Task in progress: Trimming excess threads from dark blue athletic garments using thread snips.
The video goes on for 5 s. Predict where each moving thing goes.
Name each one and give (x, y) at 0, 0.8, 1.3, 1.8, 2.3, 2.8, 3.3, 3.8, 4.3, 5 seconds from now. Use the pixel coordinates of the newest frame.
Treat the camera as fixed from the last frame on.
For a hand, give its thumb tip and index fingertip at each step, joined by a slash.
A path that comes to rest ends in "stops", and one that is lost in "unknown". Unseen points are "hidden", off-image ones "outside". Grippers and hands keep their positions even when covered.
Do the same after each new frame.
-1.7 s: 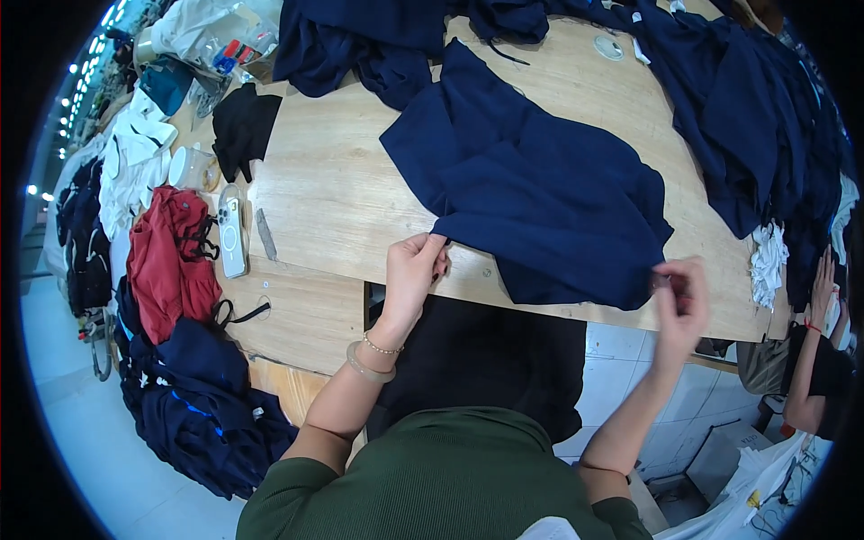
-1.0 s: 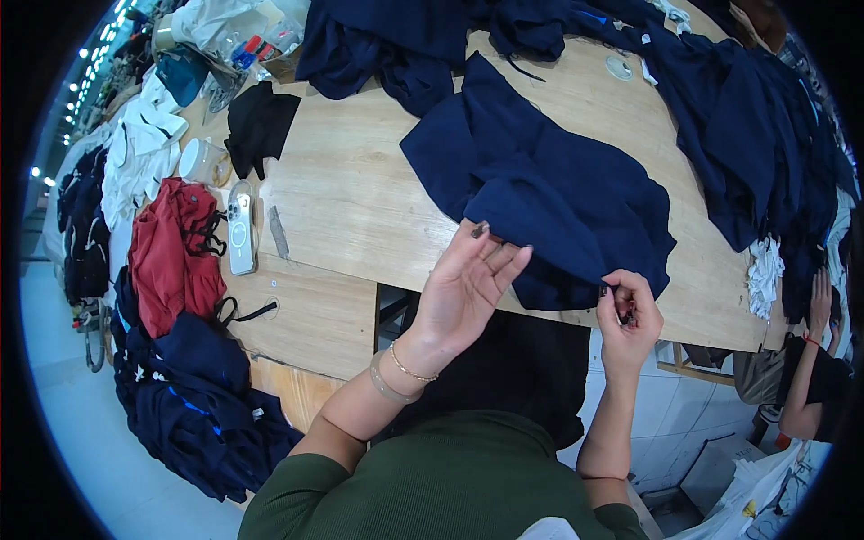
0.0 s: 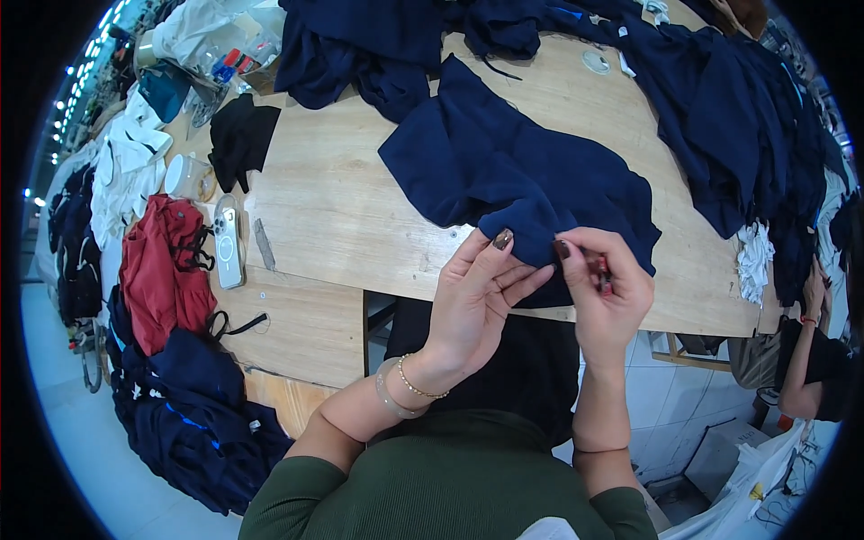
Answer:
red-handled thread snips: (601, 273) (576, 249) (578, 255) (616, 265) (614, 266) (600, 219) (629, 277) (630, 257) (592, 261) (584, 256)
left hand: (498, 239)/(520, 219) (493, 239)/(514, 222) (497, 233)/(521, 230) (496, 236)/(519, 228) (523, 240)/(523, 217) (513, 245)/(537, 247) (508, 242)/(533, 244) (508, 234)/(535, 248) (502, 234)/(530, 235) (525, 244)/(517, 273)
right hand: (559, 251)/(565, 239) (575, 265)/(585, 226) (567, 272)/(592, 236) (561, 276)/(596, 239) (584, 253)/(587, 260) (582, 210)/(585, 197) (570, 254)/(574, 238) (592, 235)/(606, 216) (576, 276)/(610, 266) (570, 268)/(601, 260)

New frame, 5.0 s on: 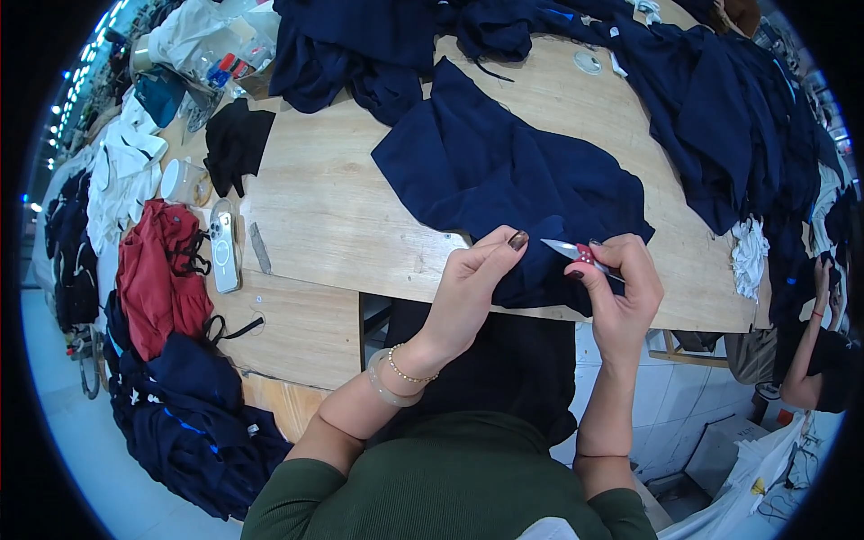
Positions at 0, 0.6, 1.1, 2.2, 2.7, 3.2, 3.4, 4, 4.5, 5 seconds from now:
navy athletic shorts: (513, 184) (513, 183) (517, 194) (513, 192) (506, 193) (518, 246) (518, 244) (512, 242) (629, 127) (777, 99)
red-handled thread snips: (578, 254) (581, 255) (674, 238) (629, 257) (732, 264) (708, 232) (708, 233) (626, 219) hidden (837, 179)
left hand: (519, 243)/(512, 271) (516, 244)/(511, 269) (417, 189)/(448, 176) (374, 164)/(367, 148) (232, 161)/(238, 163) (330, 152)/(329, 156) (345, 153)/(349, 152) (480, 231)/(483, 198) (490, 334)/(534, 297) (499, 370)/(549, 356)
right hand: (564, 266)/(595, 258) (567, 268)/(599, 260) (653, 241)/(650, 239) (607, 240)/(621, 245) (713, 260)/(716, 244) (691, 224)/(680, 221) (691, 227)/(684, 222) (564, 270)/(590, 208) unknown

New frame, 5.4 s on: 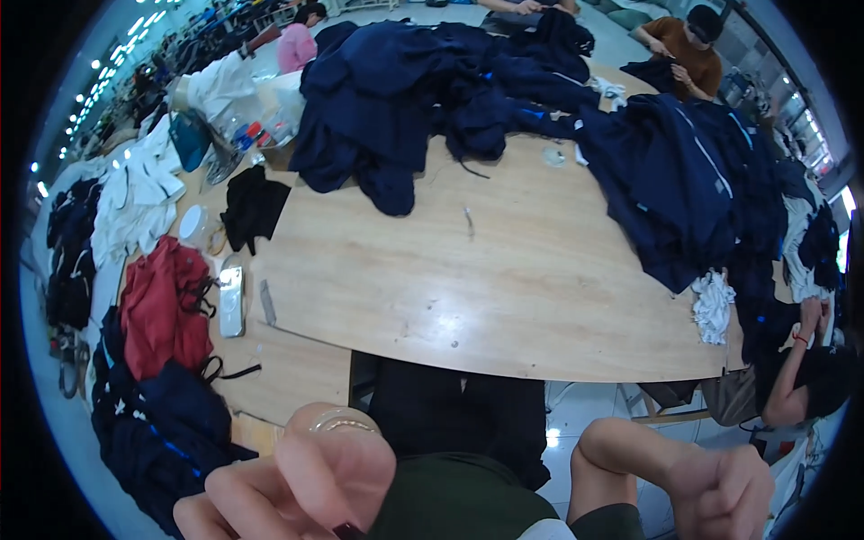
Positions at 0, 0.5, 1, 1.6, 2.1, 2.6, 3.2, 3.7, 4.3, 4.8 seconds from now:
navy athletic shorts with drawstring: (381, 151) (381, 151) (381, 151) (379, 155) (346, 92) (430, 252) (487, 320) (490, 317) (477, 332) (476, 323)
red-handled thread snips: hidden hidden hidden hidden hidden hidden hidden (541, 250) (475, 302) (592, 241)

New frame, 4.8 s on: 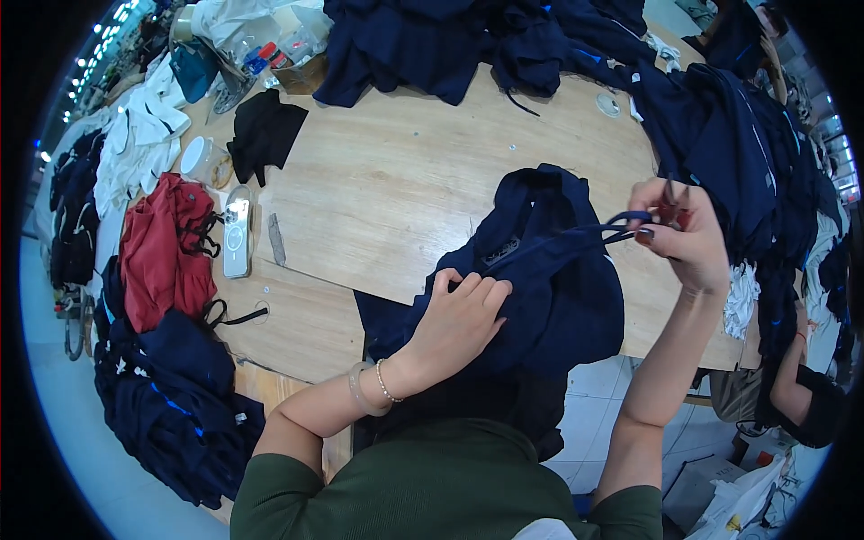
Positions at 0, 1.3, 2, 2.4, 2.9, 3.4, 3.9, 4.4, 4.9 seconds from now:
navy athletic shorts with drawstring: (533, 283) (533, 298) (544, 287) (551, 275) (550, 208) (538, 295) (521, 276) (509, 281) (531, 275)
red-handled thread snips: (672, 209) (524, 183) (574, 164) (715, 164) (806, 195) (790, 234) (769, 273) (638, 224) (603, 229)
left hand: (497, 316)/(505, 291) (500, 282)/(503, 267) (524, 339)/(523, 294) (459, 308)/(480, 232) (327, 122)/(313, 70) (485, 293)/(459, 267) (311, 233)/(294, 219) (450, 217)/(444, 199) (512, 286)/(506, 274)
right hand: (643, 234)/(631, 210) (537, 190)/(535, 181) (575, 172)/(572, 161) (712, 165)/(710, 142) (808, 183)/(805, 160) (625, 243)/(601, 191) (747, 263)/(738, 264) (625, 218)/(617, 205) (586, 219)/(573, 214)

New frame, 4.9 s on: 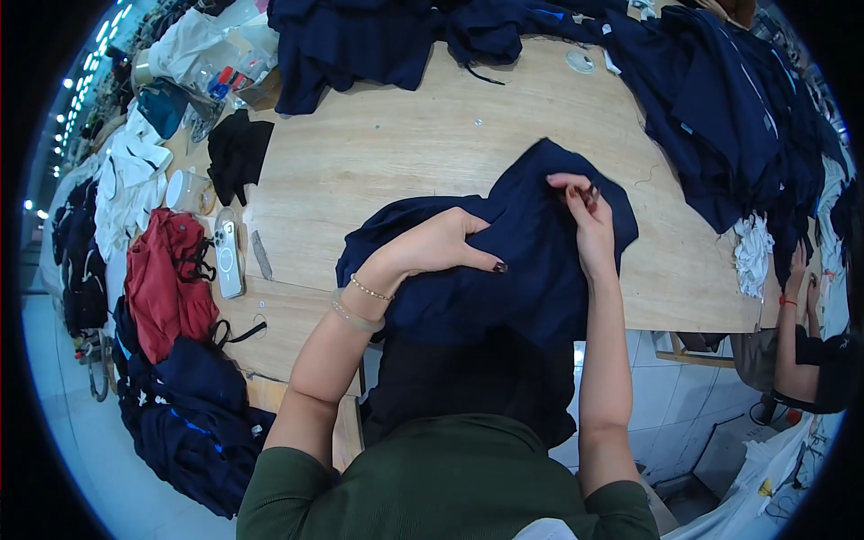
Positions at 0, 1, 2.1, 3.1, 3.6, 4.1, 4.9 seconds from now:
navy athletic shorts with drawstring: (513, 256) (498, 250) (507, 241) (411, 368) (470, 274) (476, 270) (465, 291)
red-handled thread snips: (589, 196) (563, 236) (453, 290) (562, 210) (609, 174) (519, 198) (547, 211)
left hand: (494, 271)/(488, 258) (518, 230)/(524, 223) (453, 162)/(465, 162) (81, 400)/(106, 317) (379, 229)/(369, 194) (464, 202)/(453, 172) (497, 251)/(498, 229)
right hand: (567, 188)/(553, 184) (553, 250)/(579, 240) (457, 289)/(434, 270) unknown

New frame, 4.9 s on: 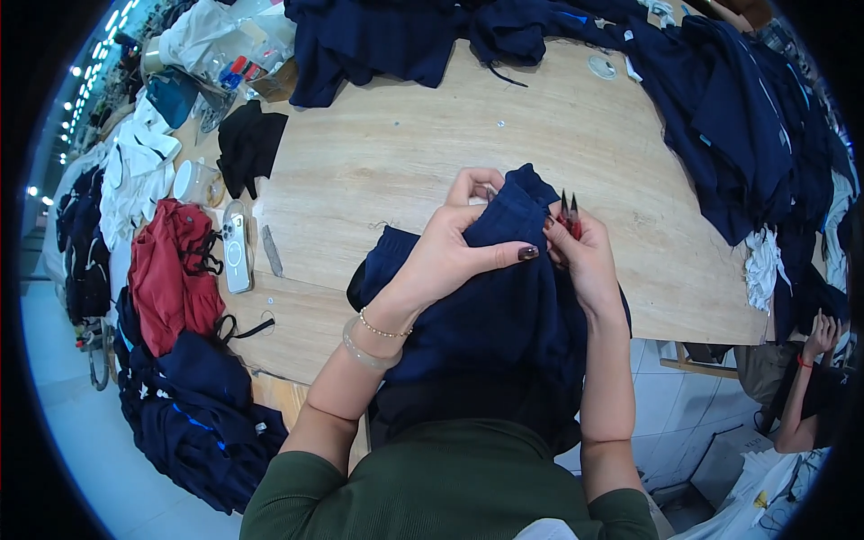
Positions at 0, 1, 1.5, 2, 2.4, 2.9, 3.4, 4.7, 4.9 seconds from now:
red-handled thread snips: (570, 219) (580, 236) (574, 238) (577, 238) (575, 239) (575, 241) (628, 235) (573, 251) (575, 251)
left hand: (522, 258)/(523, 235) (526, 256)/(532, 232) (519, 260)/(530, 238) (527, 257)/(533, 236) (524, 259)/(531, 238) (523, 260)/(532, 237) (524, 260)/(533, 238) (530, 279)/(533, 257) (530, 279)/(533, 257)
right hand: (545, 217)/(545, 224) (572, 248)/(586, 224) (568, 246)/(578, 228) (570, 245)/(582, 228) (569, 247)/(580, 229) (568, 247)/(581, 232) (592, 241)/(606, 209) (563, 263)/(583, 241) (564, 262)/(585, 239)

